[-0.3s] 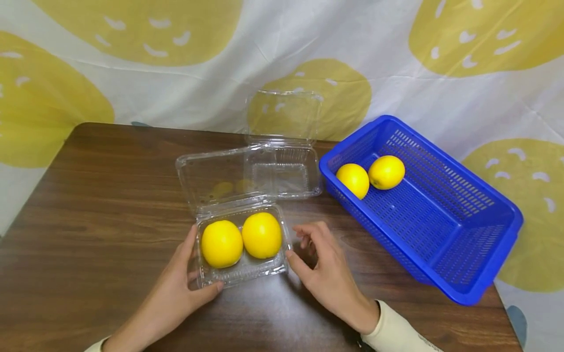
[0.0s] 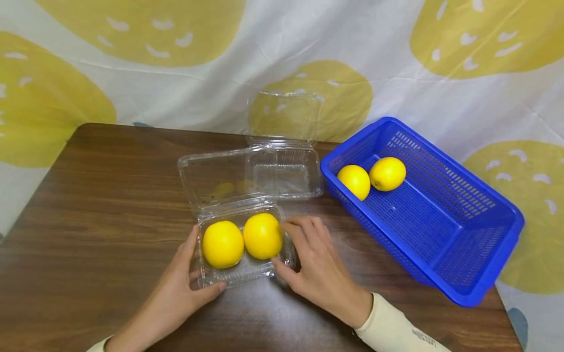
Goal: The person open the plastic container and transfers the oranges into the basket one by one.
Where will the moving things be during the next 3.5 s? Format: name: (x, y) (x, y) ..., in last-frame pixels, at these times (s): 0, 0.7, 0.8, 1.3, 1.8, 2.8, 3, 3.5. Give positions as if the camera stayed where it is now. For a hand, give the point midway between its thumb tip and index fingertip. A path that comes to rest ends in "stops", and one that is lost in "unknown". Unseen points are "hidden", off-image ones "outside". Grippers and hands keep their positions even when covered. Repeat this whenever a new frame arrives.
orange: (263, 236) (261, 234) (262, 234) (263, 233) (264, 231) (312, 229) (322, 225) hidden
right hand: (280, 240) (263, 232) (263, 232) (266, 231) (268, 231) (315, 230) (324, 227) unknown

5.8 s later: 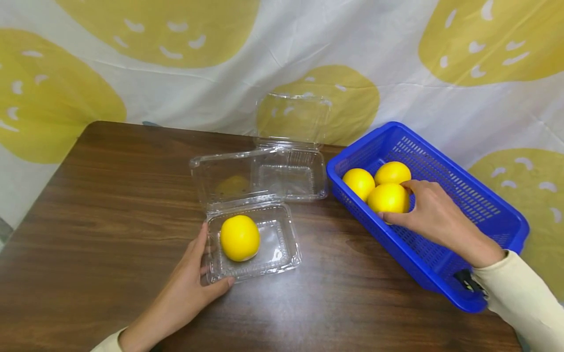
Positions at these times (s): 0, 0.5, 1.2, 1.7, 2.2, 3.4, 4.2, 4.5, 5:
orange: (389, 200) (386, 209) stops
right hand: (386, 200) (382, 209) (380, 189) (368, 189) (350, 198) (295, 214) (269, 224) (260, 228) (248, 235)

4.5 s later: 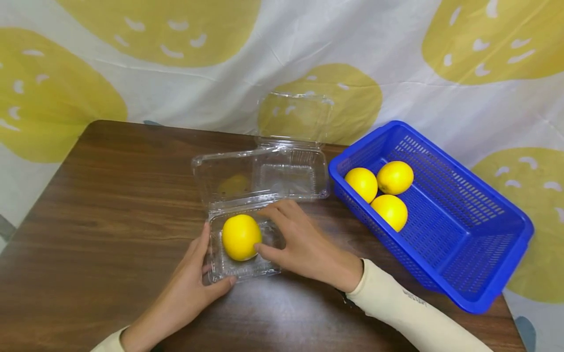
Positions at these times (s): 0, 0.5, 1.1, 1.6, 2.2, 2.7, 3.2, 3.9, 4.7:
orange: (241, 238) (242, 237) (240, 238) (235, 241) (235, 242) (235, 242) (239, 239) (263, 235) (299, 225)
right hand: (262, 227) (249, 234) (243, 237) (237, 239) (234, 238) (235, 238) (241, 236) (263, 232) (297, 223)

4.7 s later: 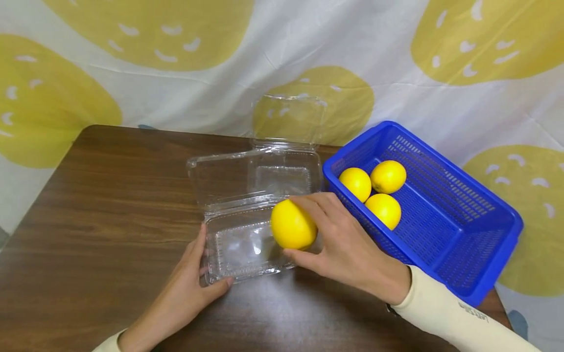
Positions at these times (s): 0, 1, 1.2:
orange: (293, 225) (331, 192) hidden
right hand: (292, 222) (327, 191) unknown

